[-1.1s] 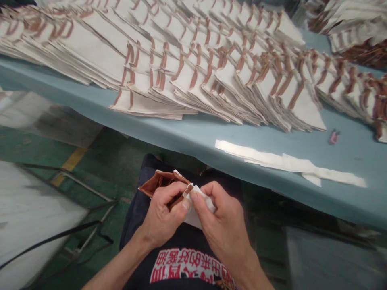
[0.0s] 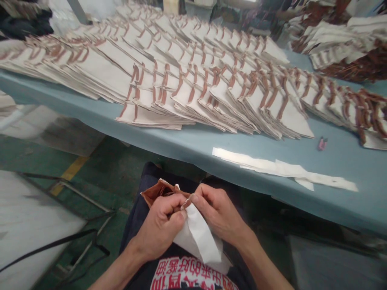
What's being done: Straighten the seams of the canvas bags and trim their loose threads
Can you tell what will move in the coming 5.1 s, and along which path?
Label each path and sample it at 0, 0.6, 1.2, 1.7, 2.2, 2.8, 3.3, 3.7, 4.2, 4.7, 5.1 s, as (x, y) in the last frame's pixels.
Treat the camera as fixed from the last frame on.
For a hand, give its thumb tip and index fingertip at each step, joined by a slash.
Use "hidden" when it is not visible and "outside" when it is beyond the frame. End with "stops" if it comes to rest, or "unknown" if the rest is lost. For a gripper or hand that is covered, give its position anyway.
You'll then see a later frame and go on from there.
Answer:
cream canvas bag with brown lining: (186, 221) (181, 225) (179, 220) (178, 229) (176, 241) (180, 236) (181, 231) (182, 218) (205, 246) (198, 235) (192, 228)
left hand: (187, 210)/(184, 223) (174, 211)/(180, 217) (170, 205)/(181, 210) (167, 213)/(180, 214) (172, 222)/(168, 224) (194, 210)/(163, 220) (167, 231)/(142, 247) (153, 196)/(141, 208) (202, 212)/(200, 213) (189, 200)/(193, 208) (185, 197)/(186, 208)
right hand: (190, 194)/(199, 209) (183, 208)/(191, 213) (190, 207)/(192, 214) (187, 216)/(189, 219) (193, 226)/(193, 233) (186, 209)/(196, 216) (196, 194)/(195, 204) (217, 211)/(216, 224) (228, 216)/(231, 226) (220, 205)/(219, 213) (207, 199)/(203, 201)

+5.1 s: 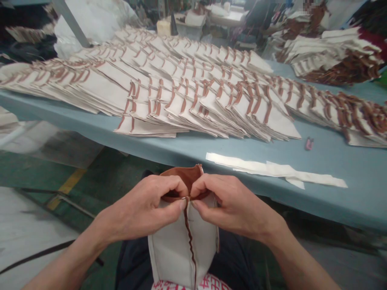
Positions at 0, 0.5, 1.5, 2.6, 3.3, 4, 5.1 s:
cream canvas bag with brown lining: (184, 228) (182, 231) (185, 237) (189, 232) (187, 232) (182, 238) (183, 241)
left hand: (178, 200)/(179, 210) (185, 203)/(184, 213) (187, 221)/(185, 228) (185, 201)/(188, 211) (179, 202)/(195, 203) (178, 212)/(178, 222) (200, 212)/(183, 225)
right hand: (199, 200)/(194, 202) (195, 201)/(196, 211) (203, 208)/(204, 219) (201, 205)/(201, 208) (197, 209)/(201, 209) (198, 218)/(199, 226) (203, 212)/(207, 222)

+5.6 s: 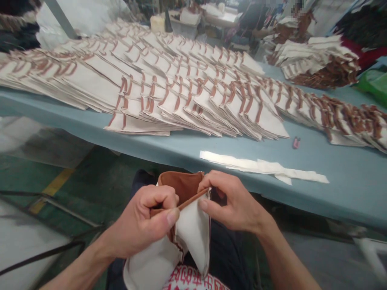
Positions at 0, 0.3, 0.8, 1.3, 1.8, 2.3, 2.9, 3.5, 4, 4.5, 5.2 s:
cream canvas bag with brown lining: (178, 230) (180, 229) (198, 229) (196, 231) (197, 234) (191, 231) (182, 234) (187, 232) (193, 227) (185, 229) (190, 230)
left hand: (185, 215)/(162, 235) (170, 212)/(148, 235) (185, 209)/(191, 206) (189, 200)/(191, 208) (185, 196)/(184, 209) (185, 196)/(184, 212) (183, 201)/(180, 218) (187, 206)/(182, 217) (186, 202)/(184, 218) (186, 201)/(180, 209) (182, 197)/(183, 206)
right hand: (200, 203)/(202, 202) (206, 201)/(211, 201) (198, 223)/(211, 224) (197, 209)/(209, 207) (191, 214)/(205, 209) (193, 204)/(198, 209) (190, 205)/(198, 213) (190, 206)/(197, 214) (201, 198)/(199, 207) (191, 201)/(194, 207) (197, 195)/(194, 203)

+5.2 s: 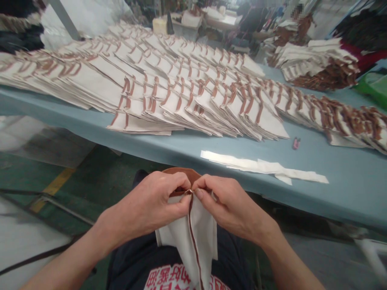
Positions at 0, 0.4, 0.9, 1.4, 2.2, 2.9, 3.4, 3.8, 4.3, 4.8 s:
cream canvas bag with brown lining: (190, 226) (189, 227) (188, 229) (189, 230) (193, 235) (196, 231) (195, 231) (196, 230) (194, 231) (194, 236)
left hand: (183, 194)/(184, 203) (182, 197)/(184, 207) (184, 197)/(182, 208) (187, 201)/(190, 202) (184, 208)/(196, 200) (190, 206)/(185, 216) (192, 214)/(184, 228) (207, 211)/(191, 229) (198, 209)/(191, 224) (200, 228)/(182, 227)
right hand: (197, 191)/(195, 200) (195, 200)/(197, 205) (194, 204)/(193, 210) (195, 201)/(195, 208) (199, 204)/(201, 210) (203, 205)/(201, 216) (197, 222)/(210, 231) (209, 214)/(221, 229) (211, 205)/(215, 226) (212, 221)/(207, 232)

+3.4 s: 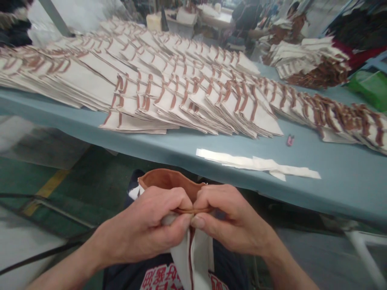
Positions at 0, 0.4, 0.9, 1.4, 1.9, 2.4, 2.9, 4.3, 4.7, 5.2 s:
cream canvas bag with brown lining: (187, 230) (187, 229) (187, 230) (186, 234) (190, 230) (189, 230) (188, 229) (208, 226) (215, 230) (216, 231)
left hand: (186, 213)/(177, 227) (198, 209)/(184, 228) (191, 207)/(184, 223) (193, 227)/(175, 226) (186, 211)/(175, 223) (179, 214)/(165, 224) (165, 194)/(155, 206) (176, 171)/(179, 199) (192, 197)/(188, 214) (196, 204)/(180, 217)
right hand: (189, 221)/(203, 229) (200, 212)/(213, 227) (204, 204)/(209, 224) (203, 219)/(200, 230) (199, 208)/(202, 224) (196, 206)/(200, 221) (220, 179)/(202, 198) (229, 199)/(231, 192) (235, 195)/(241, 199) (233, 196)/(239, 199)

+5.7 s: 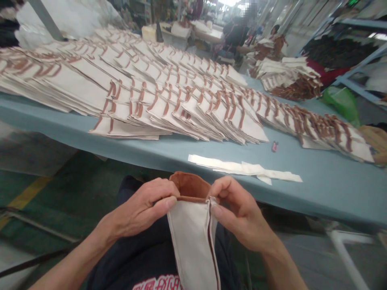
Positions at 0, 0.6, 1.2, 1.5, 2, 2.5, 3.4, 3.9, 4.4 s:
cream canvas bag with brown lining: (193, 232) (192, 231) (190, 232) (185, 233) (186, 235) (184, 237) (180, 237) stops
left hand: (176, 197)/(172, 211) (193, 209)/(190, 213) (186, 205)/(186, 214) (186, 210)/(186, 220) (186, 213)/(187, 222) (181, 209)/(183, 216) (176, 211)/(181, 220) (184, 210)/(178, 216) (176, 211)/(178, 219)
right hand: (209, 204)/(211, 201) (201, 204)/(204, 203) (198, 204)/(199, 201) (191, 210)/(195, 201) (190, 214)/(199, 216) (187, 212)/(193, 215) (182, 209)/(190, 216) (183, 208)/(189, 216) (183, 210)/(187, 218)

